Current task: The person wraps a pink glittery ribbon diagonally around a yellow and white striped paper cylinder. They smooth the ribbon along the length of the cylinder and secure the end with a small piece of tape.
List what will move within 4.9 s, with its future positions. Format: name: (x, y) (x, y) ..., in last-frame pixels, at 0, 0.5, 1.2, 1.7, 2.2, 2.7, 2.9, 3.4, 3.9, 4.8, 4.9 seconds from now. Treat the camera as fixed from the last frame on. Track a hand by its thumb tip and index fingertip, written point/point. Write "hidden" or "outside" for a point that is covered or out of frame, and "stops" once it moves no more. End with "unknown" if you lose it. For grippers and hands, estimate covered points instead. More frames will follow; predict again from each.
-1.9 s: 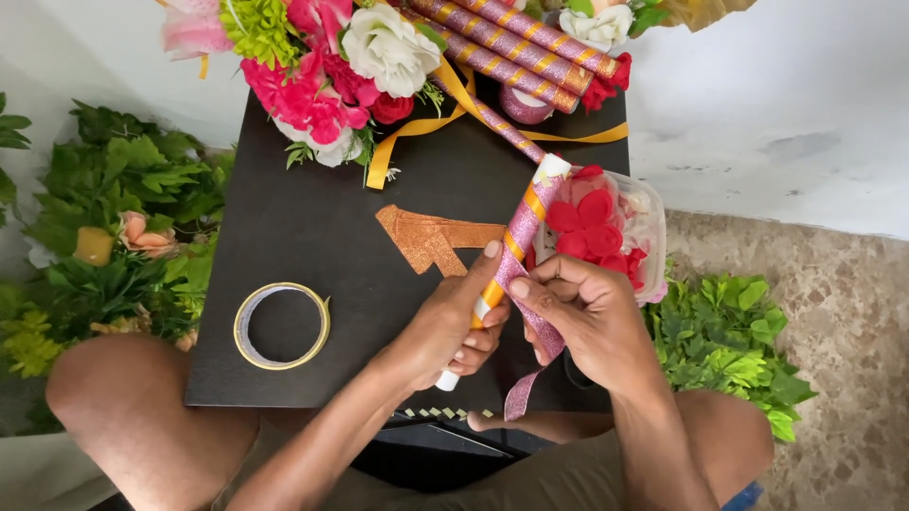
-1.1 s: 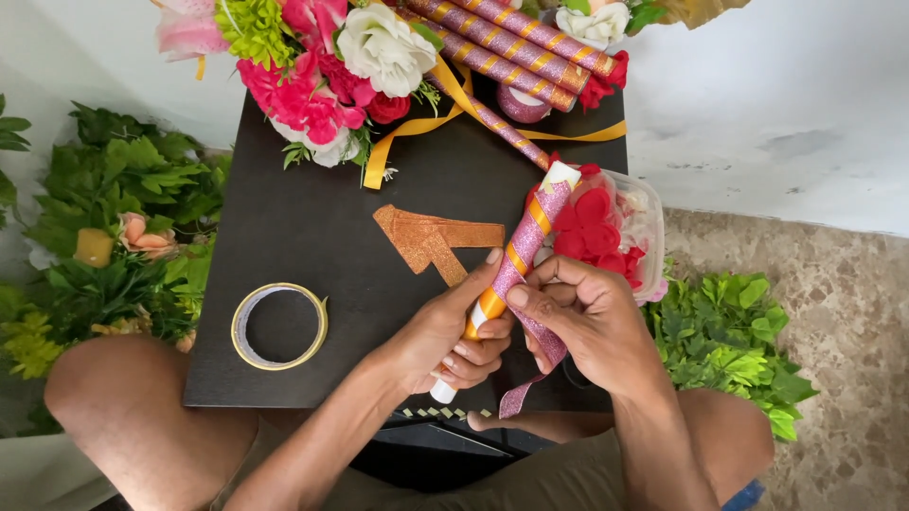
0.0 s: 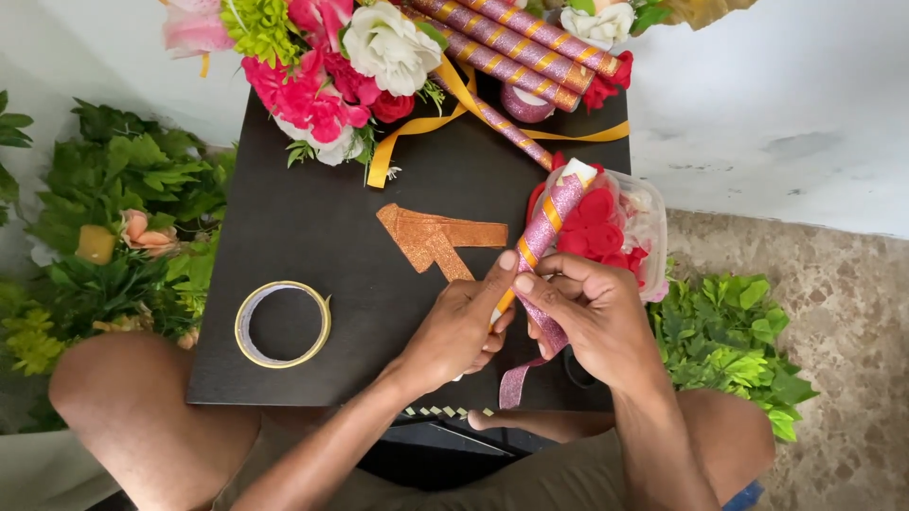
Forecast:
yellow and white striped paper cylinder: (520, 270) (510, 261) (517, 272) (519, 277) (523, 264) (514, 254) (514, 254) (519, 265) (520, 269) (524, 254) (517, 243)
left hand: (515, 255)/(504, 333) (501, 239)/(495, 321) (502, 243)/(492, 333) (501, 244)/(494, 339) (515, 255)/(499, 334) (500, 238)/(493, 322) (499, 236)/(491, 322) (505, 242)/(494, 331) (499, 244)/(489, 334) (509, 248)/(502, 329) (501, 241)/(497, 321)
right hand: (519, 283)/(517, 290) (515, 288)/(516, 300) (517, 295)/(519, 308) (518, 301)/(513, 302) (520, 286)/(517, 291) (518, 287)/(515, 300) (516, 286)/(516, 301) (517, 294)/(519, 309) (517, 298)/(510, 302) (520, 287)/(514, 283) (521, 287)/(516, 291)

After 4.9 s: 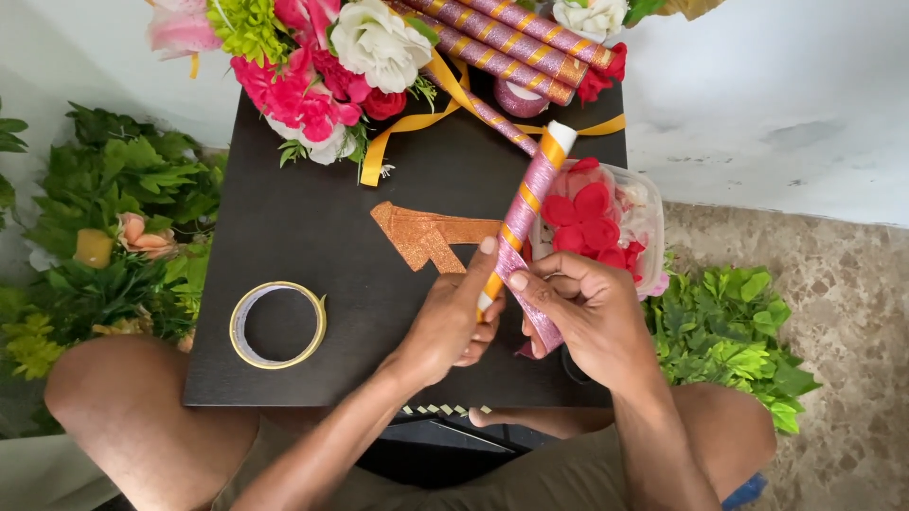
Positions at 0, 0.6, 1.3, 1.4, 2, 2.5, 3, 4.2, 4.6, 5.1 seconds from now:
yellow and white striped paper cylinder: (511, 238) (506, 238) (512, 248) (514, 248) (520, 254) (525, 248) (510, 232) (515, 242) (519, 246) (528, 248)
left hand: (494, 237)/(492, 318) (486, 227)/(484, 313) (485, 234)/(481, 321) (488, 236)/(482, 322) (491, 241)/(487, 333) (509, 252)/(501, 327) (490, 229)/(487, 311) (486, 232)/(482, 319) (493, 237)/(484, 325) (501, 239)/(505, 333)

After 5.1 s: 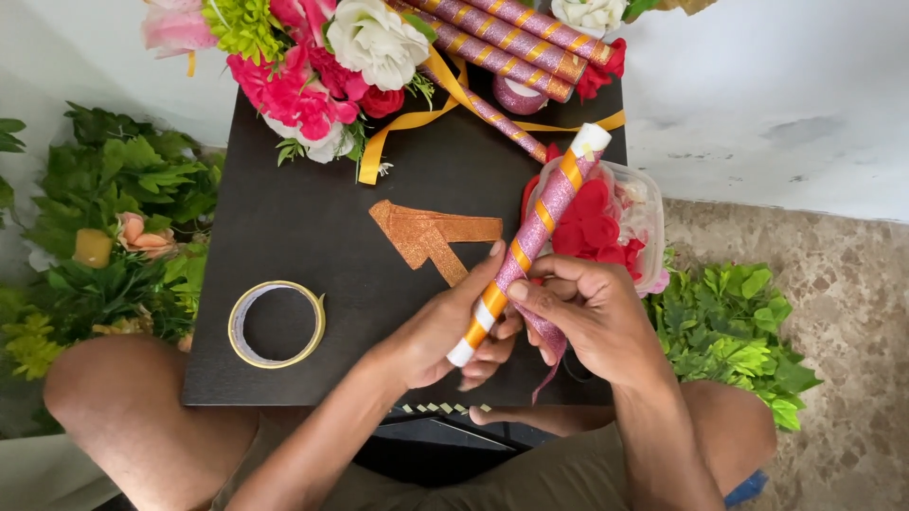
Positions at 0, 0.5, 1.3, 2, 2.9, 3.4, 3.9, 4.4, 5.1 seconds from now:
yellow and white striped paper cylinder: (527, 247) (531, 237) (507, 220) (512, 228) (521, 239) (525, 242) (534, 229) (521, 216) (513, 220)
pink glitter ribbon: (538, 322) (537, 313) (525, 309) (528, 312) (535, 323) (540, 327) (536, 314) (528, 312) (527, 313)
left hand: (499, 237)/(504, 332) (508, 252)/(500, 325) (481, 225)/(481, 303) (478, 225)/(479, 308) (488, 236)/(476, 320) (493, 241)/(482, 329) (505, 251)/(506, 322) (493, 245)/(497, 313) (485, 225)/(485, 304)

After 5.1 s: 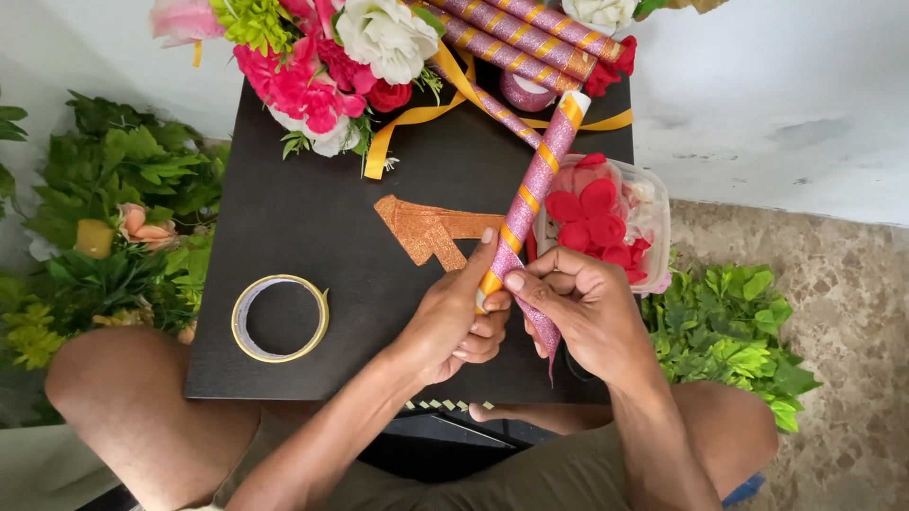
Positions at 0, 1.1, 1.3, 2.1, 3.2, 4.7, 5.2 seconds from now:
yellow and white striped paper cylinder: (520, 217) (536, 229) (537, 226) (540, 217) (517, 208) (538, 218) (535, 230)
pink glitter ribbon: (531, 311) (541, 324) (541, 323) (539, 314) (531, 311) (543, 330) (542, 334)
left hand: (492, 221)/(490, 301) (502, 236)/(490, 315) (497, 233)/(505, 322) (505, 249)/(514, 321) (484, 224)/(491, 299) (495, 233)/(498, 320) (522, 301)/(516, 283)
right hand: (511, 282)/(514, 290) (511, 293)/(508, 292) (515, 294)/(510, 289) (516, 281)/(515, 276) (511, 281)/(515, 289) (515, 299)/(510, 291) (517, 310)/(516, 306)

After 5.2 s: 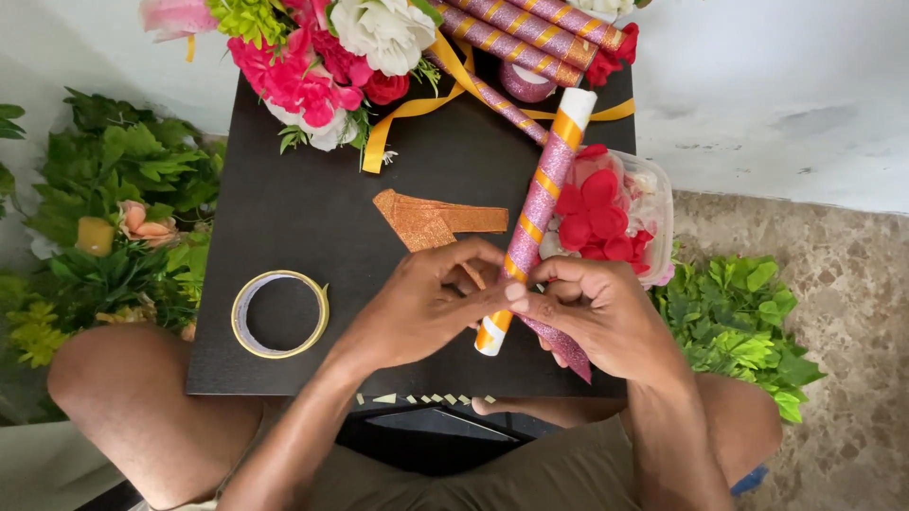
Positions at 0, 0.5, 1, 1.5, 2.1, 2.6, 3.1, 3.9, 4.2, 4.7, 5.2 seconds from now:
yellow and white striped paper cylinder: (534, 223) (515, 216) (470, 176) (470, 181) (455, 194) (439, 207) (432, 222) (434, 224) (434, 229) stops
pink glitter ribbon: (543, 328) (537, 314) (513, 260) (540, 255) (550, 251) (554, 251) (549, 254) (552, 249) (550, 251) (546, 241) (552, 242)
left hand: (521, 295)/(515, 276) (515, 282)/(516, 278) (494, 249)/(493, 252) (507, 250)/(502, 233) (517, 252)/(515, 231) (501, 253)/(506, 238) (486, 215)/(490, 265) (490, 222)/(501, 244) (497, 229)/(500, 244) (499, 230)/(502, 235) (503, 229)/(507, 238)
right hand: (517, 303)/(516, 300) (519, 295)/(515, 292) (507, 304)/(462, 318) (526, 263)/(505, 296) (518, 258)/(508, 267) (518, 255)/(514, 248) (509, 260)/(508, 247) (514, 256)/(511, 242) (511, 260)/(507, 257) (515, 254)/(514, 241) (508, 255)/(511, 245)

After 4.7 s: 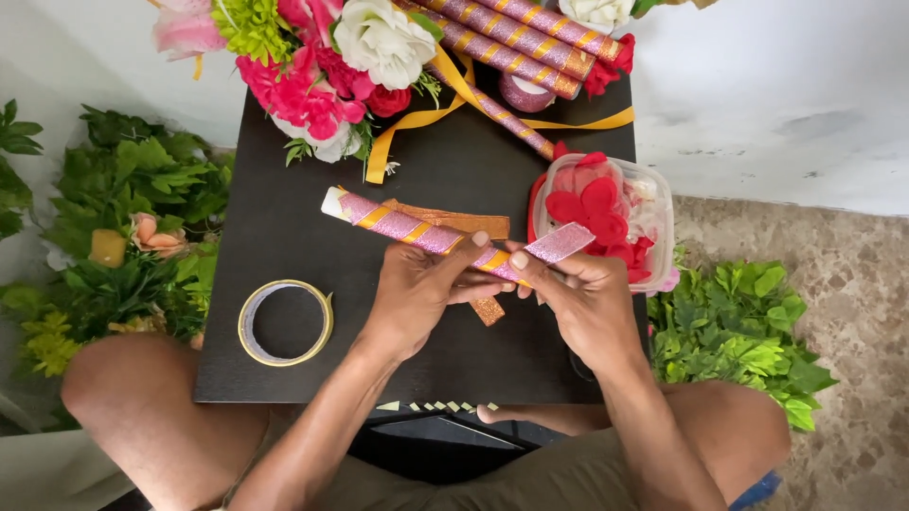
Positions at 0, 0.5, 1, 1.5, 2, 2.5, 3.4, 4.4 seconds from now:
yellow and white striped paper cylinder: (438, 240) (442, 242) (440, 243) (436, 252) (436, 255) (432, 254) (439, 255) (436, 267)
pink glitter ribbon: (547, 248) (552, 249) (552, 252) (554, 253) (548, 252) (539, 257) (535, 268) (541, 275)
left hand: (500, 238)/(503, 243) (503, 238)/(508, 246) (504, 249)/(502, 245) (525, 275)/(514, 253) (527, 282)/(513, 255) (514, 286)/(498, 257) (507, 244)/(510, 252) (509, 270)/(512, 262)
right hand: (516, 261)/(515, 249) (509, 262)/(512, 253) (518, 264)/(512, 259) (519, 267)/(520, 278) (528, 273)/(525, 286) (527, 268)/(524, 278) (533, 261)/(534, 278) (534, 273)/(529, 268)

